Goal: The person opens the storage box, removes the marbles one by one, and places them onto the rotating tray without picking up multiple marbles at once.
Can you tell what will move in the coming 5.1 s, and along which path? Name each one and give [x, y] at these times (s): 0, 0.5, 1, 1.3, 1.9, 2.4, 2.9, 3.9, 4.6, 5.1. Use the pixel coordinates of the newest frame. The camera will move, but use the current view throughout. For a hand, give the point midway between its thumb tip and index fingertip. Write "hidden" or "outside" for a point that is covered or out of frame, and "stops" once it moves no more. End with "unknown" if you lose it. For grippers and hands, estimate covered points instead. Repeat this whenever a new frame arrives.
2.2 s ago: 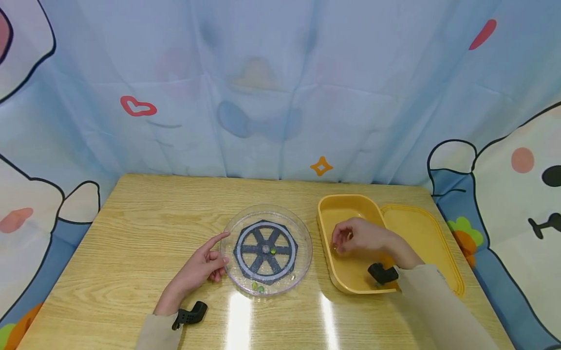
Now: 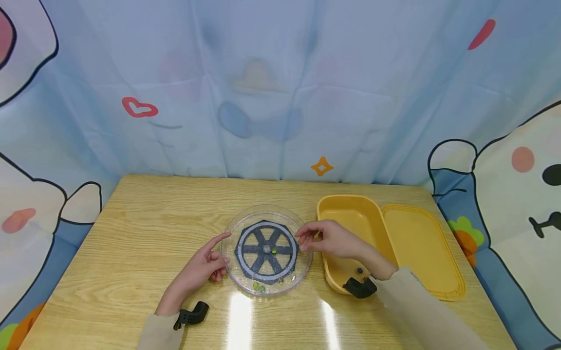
red glass marble: hidden [337, 264] [337, 264] [337, 264] [337, 264] [328, 229] [326, 226] [321, 222] [291, 243] [288, 247]
right hand: [313, 240] [324, 227] [349, 215] [347, 218] [340, 217] [337, 224] [337, 223] [333, 217] [305, 239] [301, 244]

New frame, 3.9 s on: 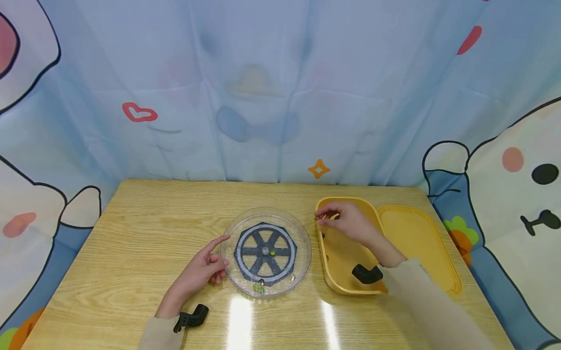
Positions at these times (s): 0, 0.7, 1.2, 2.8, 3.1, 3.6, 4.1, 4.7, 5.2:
red glass marble: [317, 218] [289, 239] [286, 244] [271, 275] stops
blue glass marble: [323, 235] [323, 235] [323, 235] [323, 235] [322, 229] [323, 228] [322, 223] [319, 216] [298, 231]
right hand: [330, 218] [303, 240] [299, 245] [336, 225] [336, 228] [335, 227] [336, 222] [333, 216] [312, 230]

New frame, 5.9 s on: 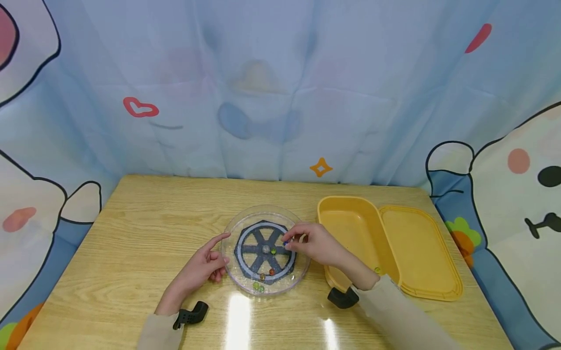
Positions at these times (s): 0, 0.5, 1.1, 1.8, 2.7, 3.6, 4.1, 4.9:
blue glass marble: [286, 243] [281, 269] stops
green glass marble: [326, 241] [326, 241] [326, 241] [326, 241] [327, 239] [326, 230] [326, 224] [291, 241]
right hand: [299, 242] [299, 242] [322, 227] [341, 226] [338, 238] [342, 228] [339, 223] [305, 240]

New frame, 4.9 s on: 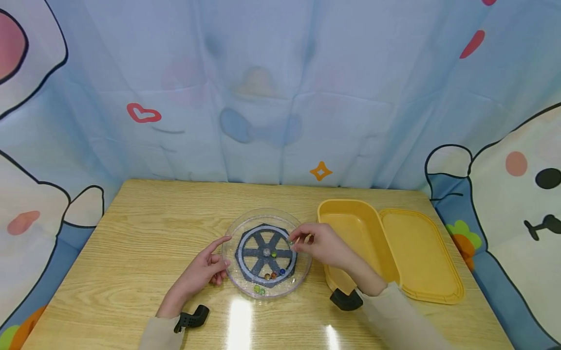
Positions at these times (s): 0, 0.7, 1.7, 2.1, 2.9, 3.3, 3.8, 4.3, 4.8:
green glass marble: [292, 243] [283, 250] [292, 267] stops
blue glass marble: [328, 254] [328, 254] [328, 254] [328, 254] [328, 253] [328, 252] [329, 246] [319, 232] [299, 244]
right hand: [305, 242] [298, 249] [329, 229] [340, 230] [341, 250] [342, 252] [342, 243] [333, 231] [317, 241]

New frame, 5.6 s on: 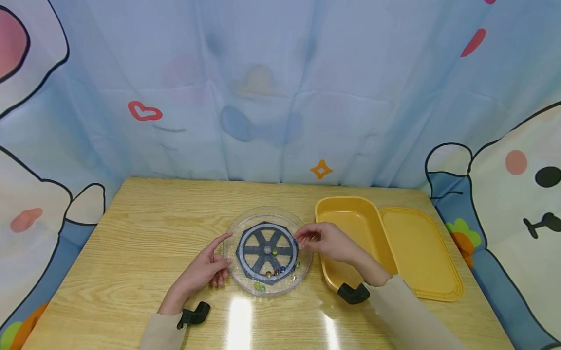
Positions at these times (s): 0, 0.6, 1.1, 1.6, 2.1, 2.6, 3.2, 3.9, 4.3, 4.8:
yellow glass marble: hidden hidden hidden hidden [369, 285] [369, 285] hidden hidden [353, 290] [345, 276]
right hand: [312, 239] [318, 236] [334, 227] [352, 227] [362, 248] [370, 264] [370, 283] [368, 288] [366, 290] [362, 274]

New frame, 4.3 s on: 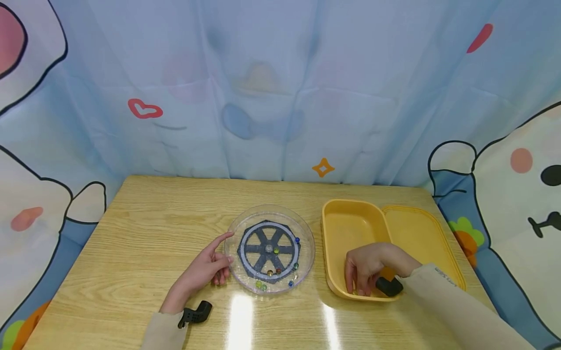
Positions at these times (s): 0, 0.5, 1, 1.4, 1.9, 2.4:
yellow glass marble: [355, 289] [347, 275] [335, 248] [320, 228] [296, 240] [292, 244]
right hand: [369, 289] [364, 273] [348, 247] [334, 228] [310, 241] [306, 243]

